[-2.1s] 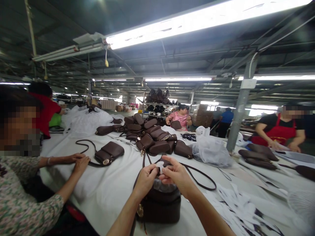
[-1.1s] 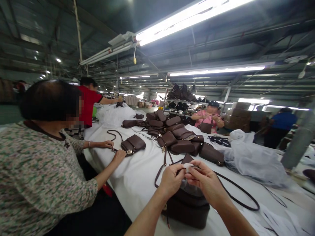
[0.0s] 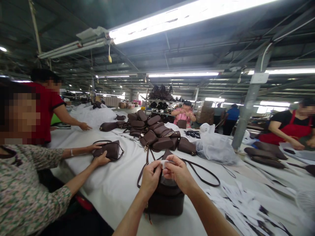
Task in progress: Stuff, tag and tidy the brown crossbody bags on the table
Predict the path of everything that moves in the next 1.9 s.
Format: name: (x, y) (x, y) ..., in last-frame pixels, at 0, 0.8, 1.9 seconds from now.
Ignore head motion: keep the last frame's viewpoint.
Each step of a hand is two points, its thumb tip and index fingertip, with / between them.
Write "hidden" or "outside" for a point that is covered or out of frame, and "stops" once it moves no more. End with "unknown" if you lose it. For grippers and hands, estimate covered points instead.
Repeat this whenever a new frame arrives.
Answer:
folded strap wrapped in white paper: (164, 165) (164, 167) (163, 150)
right hand: (164, 162)/(166, 161) (165, 163)/(165, 167) (165, 162)/(164, 146)

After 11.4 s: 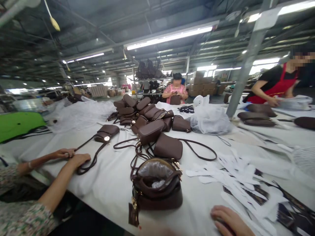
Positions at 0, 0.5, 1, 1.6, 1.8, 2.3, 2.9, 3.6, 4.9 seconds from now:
brown zippered crossbody bag: (157, 189) (158, 182) (163, 189) (165, 186) (165, 188) (162, 186) (165, 189) (185, 189) (184, 191)

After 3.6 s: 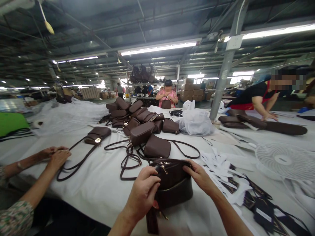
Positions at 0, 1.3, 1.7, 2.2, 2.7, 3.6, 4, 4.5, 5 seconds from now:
brown zippered crossbody bag: (171, 185) (170, 187) (171, 185) (170, 186) (170, 187) (178, 195) stops
left hand: (157, 182)/(162, 182) (160, 172)/(161, 179) (157, 171)/(158, 177) (157, 172)/(160, 169) (159, 183)/(160, 184) (176, 203)/(179, 197) (177, 202)/(183, 200) (178, 196)/(182, 203) (176, 205)/(186, 202)
right hand: (183, 166)/(180, 165) (192, 166)/(187, 160) (189, 164)/(185, 163) (170, 160)/(171, 163) (172, 162)/(167, 161) (181, 202)/(182, 193) (185, 180)/(180, 175) (183, 180)/(181, 180) (184, 173)/(183, 178)

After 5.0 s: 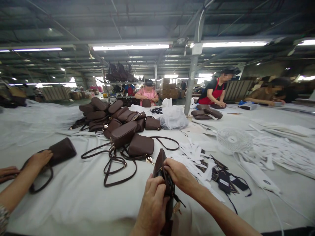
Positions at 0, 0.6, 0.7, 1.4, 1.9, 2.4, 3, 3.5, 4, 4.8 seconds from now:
brown zippered crossbody bag: (165, 186) (162, 179) (162, 181) (162, 183) (165, 184) (167, 181) stops
left hand: (162, 196)/(170, 191) (154, 184)/(160, 183) (153, 185)/(158, 183) (151, 182)/(154, 171) (154, 176)/(156, 175) (150, 167)/(153, 165) (154, 163)/(156, 164) (153, 166)/(154, 168) (148, 177)/(152, 175) (146, 166)/(147, 168)
right hand: (166, 165)/(166, 170) (160, 171)/(164, 179) (158, 176)/(162, 183) (160, 166)/(159, 168) (168, 165)/(165, 166) (173, 153)/(175, 161) (169, 154)/(174, 161) (182, 148)/(178, 155) (184, 159)/(183, 161) (180, 166)/(180, 164)

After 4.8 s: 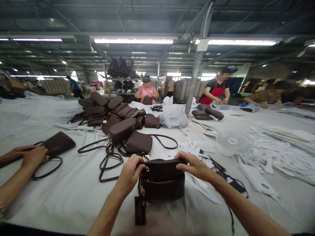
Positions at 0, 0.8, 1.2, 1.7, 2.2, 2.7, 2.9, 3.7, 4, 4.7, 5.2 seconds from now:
brown zippered crossbody bag: (162, 180) (161, 179) (159, 176) (159, 179) (163, 177) (167, 177) (167, 178) (170, 183) (172, 185) (172, 186) (174, 184)
left hand: (143, 164)/(143, 166) (139, 160)/(141, 163) (141, 159)/(141, 165) (142, 166)/(147, 164) (145, 168)/(147, 169) (146, 165)/(147, 169) (146, 165)/(147, 168) (158, 172)/(159, 172) (159, 180)/(160, 167) (159, 176)/(159, 164) (161, 171)/(162, 166)
right hand: (177, 166)/(177, 164) (176, 166)/(177, 165) (166, 166)/(163, 164) (151, 163)/(149, 167) (155, 164)/(156, 168) (152, 162)/(147, 159) (150, 160)/(151, 163) (150, 172)/(153, 171) (155, 172)/(158, 171) (154, 161)/(156, 165) (187, 171)/(184, 153)

